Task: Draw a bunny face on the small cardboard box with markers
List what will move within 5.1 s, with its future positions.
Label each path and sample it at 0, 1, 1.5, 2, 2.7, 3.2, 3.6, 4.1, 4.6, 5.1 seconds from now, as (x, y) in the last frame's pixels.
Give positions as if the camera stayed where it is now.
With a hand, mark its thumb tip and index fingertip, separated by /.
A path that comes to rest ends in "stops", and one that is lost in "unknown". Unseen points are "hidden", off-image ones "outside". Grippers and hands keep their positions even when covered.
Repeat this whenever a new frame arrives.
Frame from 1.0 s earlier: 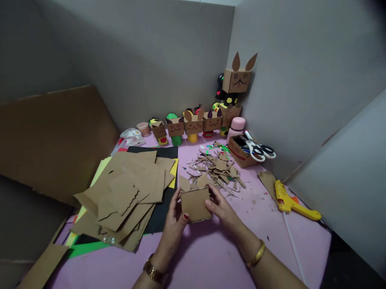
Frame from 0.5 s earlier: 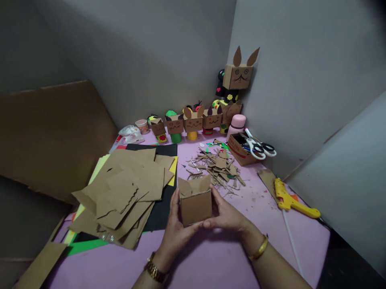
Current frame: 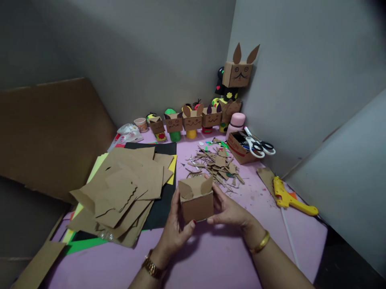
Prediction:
small cardboard box with ears: (197, 201) (191, 195) (190, 195) (172, 200) (164, 198) (158, 196) (158, 195) (157, 194) (163, 194) (189, 192)
left hand: (194, 218)/(178, 189) (192, 213)/(172, 189) (193, 211)/(177, 188) (178, 205)/(153, 194) unknown
right hand: (210, 226)/(205, 175) (201, 216)/(203, 179) (200, 218)/(199, 182) (199, 205)/(193, 182) (181, 194)/(179, 179) (185, 170)/(186, 163) (184, 191)/(183, 179) (199, 195)/(196, 180) (190, 218)/(186, 196) (204, 202)/(197, 181)

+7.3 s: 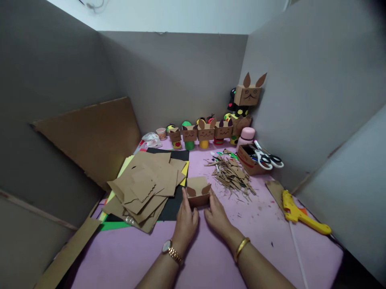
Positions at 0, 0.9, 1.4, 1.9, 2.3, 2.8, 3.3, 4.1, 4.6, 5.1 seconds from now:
left hand: (195, 209)/(183, 188) (199, 217)/(202, 224) unknown
right hand: (208, 212)/(206, 186) (220, 191)/(215, 200) (217, 195)/(213, 199) (221, 191)/(216, 193) (221, 191)/(218, 191) (220, 188)/(218, 189) (283, 153)/(284, 153) (268, 155)/(266, 156) unknown

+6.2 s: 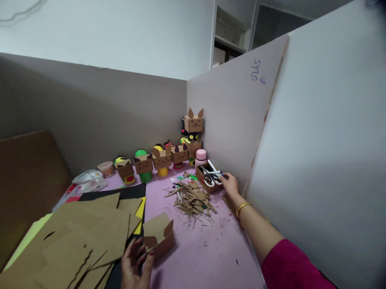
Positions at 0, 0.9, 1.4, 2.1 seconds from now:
white marker with blue cap: (220, 174) (193, 253) (203, 253) (204, 255)
left hand: (150, 249)/(136, 239) (187, 279)/(193, 283) (193, 278)/outside (194, 281)/outside
right hand: (223, 170)/(225, 169) (199, 225)/(197, 234) (199, 237)/(197, 262) (199, 234)/(199, 260)

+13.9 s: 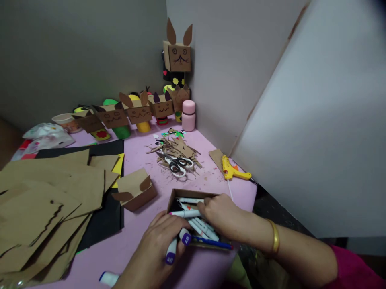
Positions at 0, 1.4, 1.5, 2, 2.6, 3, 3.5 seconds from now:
pair of white markers with purple caps: (178, 245) (188, 221) (188, 220) (185, 218) (186, 218) (186, 218) (174, 222)
white marker with pink cap: (186, 214) (210, 205) (209, 205) (218, 202) (218, 200) (218, 199) (219, 196)
left hand: (181, 234)/(192, 235) (191, 221)/(196, 216) (190, 220)/(196, 215) (188, 218)/(192, 217) (189, 218)/(193, 217) (190, 219)/(192, 217) (183, 222)/(186, 211)
right hand: (206, 214)/(204, 214) (220, 205)/(216, 203) (219, 203)/(217, 205) (207, 226)/(208, 227) (202, 227)/(204, 225) (203, 223)/(203, 223) (202, 223)/(195, 212)

